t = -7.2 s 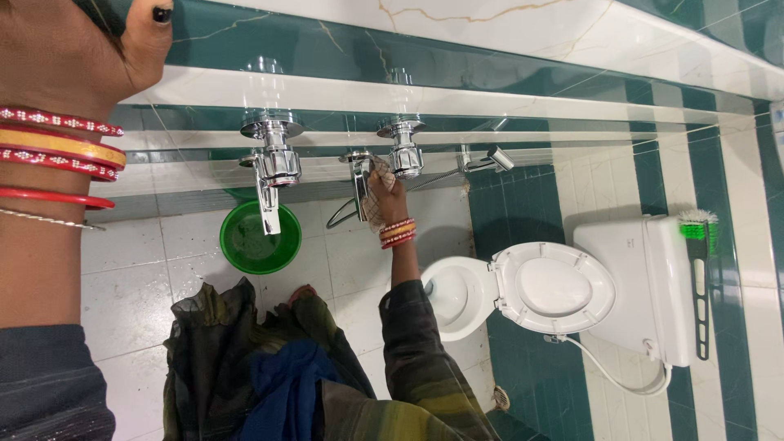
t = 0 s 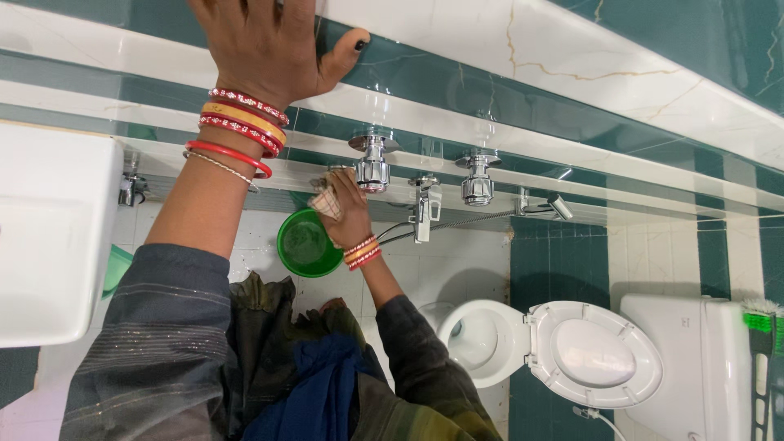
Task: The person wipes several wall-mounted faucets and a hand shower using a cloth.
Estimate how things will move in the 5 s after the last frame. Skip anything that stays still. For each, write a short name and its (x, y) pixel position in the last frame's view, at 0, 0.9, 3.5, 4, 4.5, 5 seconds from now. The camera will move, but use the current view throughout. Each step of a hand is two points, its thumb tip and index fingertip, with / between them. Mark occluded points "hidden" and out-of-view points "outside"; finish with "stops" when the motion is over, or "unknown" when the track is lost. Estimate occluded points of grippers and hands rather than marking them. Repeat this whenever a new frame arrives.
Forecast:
beige checkered cloth: (326, 200) (344, 251) (346, 168) (364, 183) (333, 183) (363, 201)
right hand: (318, 211)/(333, 175) (355, 211)/(339, 207) (332, 179)/(373, 152) (356, 157)/(366, 147) (327, 173)/(377, 151) (374, 168)/(361, 156)

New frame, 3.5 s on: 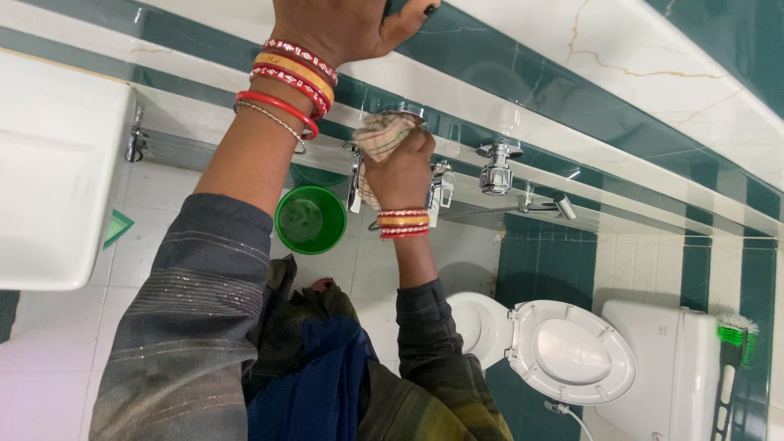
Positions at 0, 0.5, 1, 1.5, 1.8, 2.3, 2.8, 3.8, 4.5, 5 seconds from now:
beige checkered cloth: (380, 143) (396, 160) (366, 157) (397, 177) (421, 193) (363, 154) (354, 208) (362, 191) (403, 176) (394, 176)
right hand: (365, 153)/(410, 129) (392, 132)/(400, 124) (361, 147)/(412, 129) (412, 144)/(398, 132) (413, 170)/(424, 154) (366, 165)/(372, 141) (360, 210)/(376, 177) (376, 169)/(383, 153) (407, 130)/(404, 132) (356, 173)/(358, 160)

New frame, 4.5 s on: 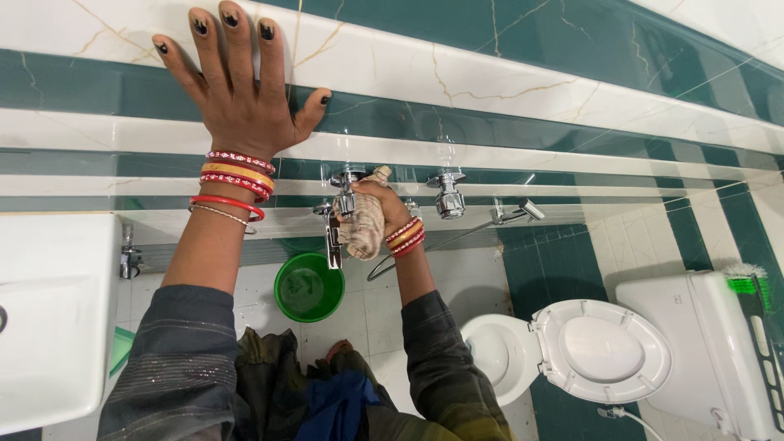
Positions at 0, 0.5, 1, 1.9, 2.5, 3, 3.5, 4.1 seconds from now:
beige checkered cloth: (363, 220) (351, 222) (324, 219) (313, 226) (313, 220) (333, 201) (347, 213) (325, 219)
left hand: (305, 98)/(267, 33) (295, 96)/(250, 36) (293, 92)/(249, 26) (294, 96)/(251, 33) (297, 95)/(249, 38) (299, 93)/(251, 34) (295, 95)/(251, 32) (295, 82)/(245, 9)
right hand: (353, 181)/(353, 183) (318, 229)/(317, 218) (322, 225)/(332, 189) (318, 231)/(313, 199) (328, 231)/(320, 202) (332, 207)/(339, 188) (335, 207)/(356, 185) (328, 230)/(327, 203)

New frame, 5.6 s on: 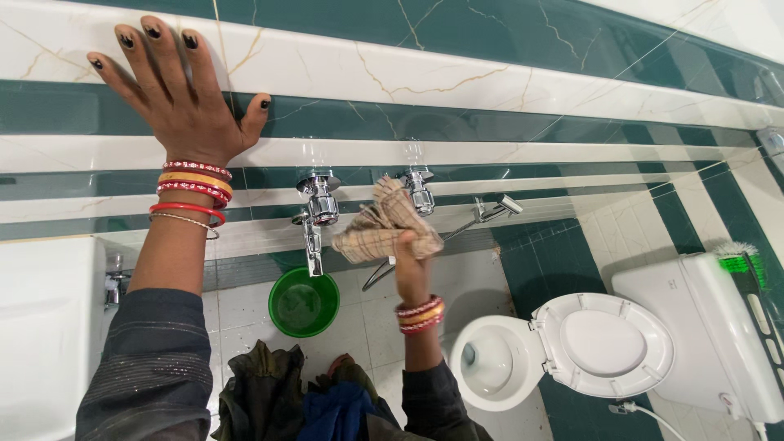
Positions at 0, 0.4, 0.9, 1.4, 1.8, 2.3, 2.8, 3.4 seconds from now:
beige checkered cloth: (386, 227) (292, 233) (296, 242) (289, 236) (295, 223) (331, 239) (299, 260) (298, 271)
left hand: (250, 102)/(193, 42) (248, 100)/(188, 45) (251, 103)/(195, 46) (252, 104)/(196, 48) (252, 109)/(195, 53) (264, 92)/(203, 50) (267, 105)/(208, 50) (252, 121)/(200, 76)
right hand: (395, 230)/(395, 203) (302, 242)/(287, 212) (313, 247)/(299, 219) (306, 243)/(296, 212) (308, 242)/(318, 192) (329, 216)/(322, 206) (304, 277)/(311, 235) (310, 287)/(300, 256)

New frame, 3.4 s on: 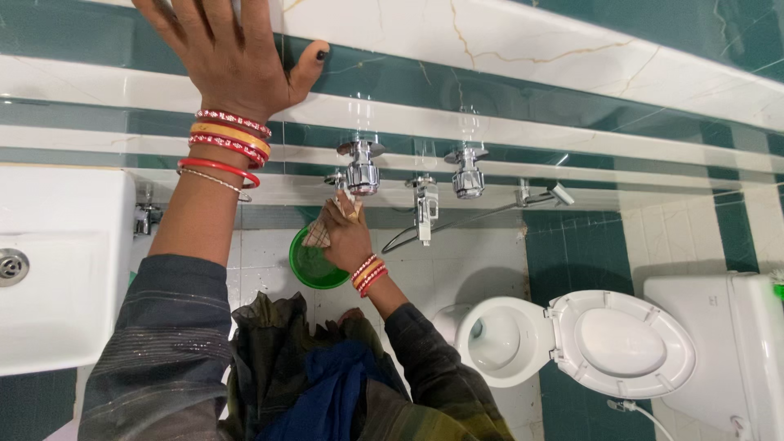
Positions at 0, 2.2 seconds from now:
beige checkered cloth: (320, 230) (348, 225)
right hand: (329, 249)/(324, 215) (341, 207)/(350, 197)

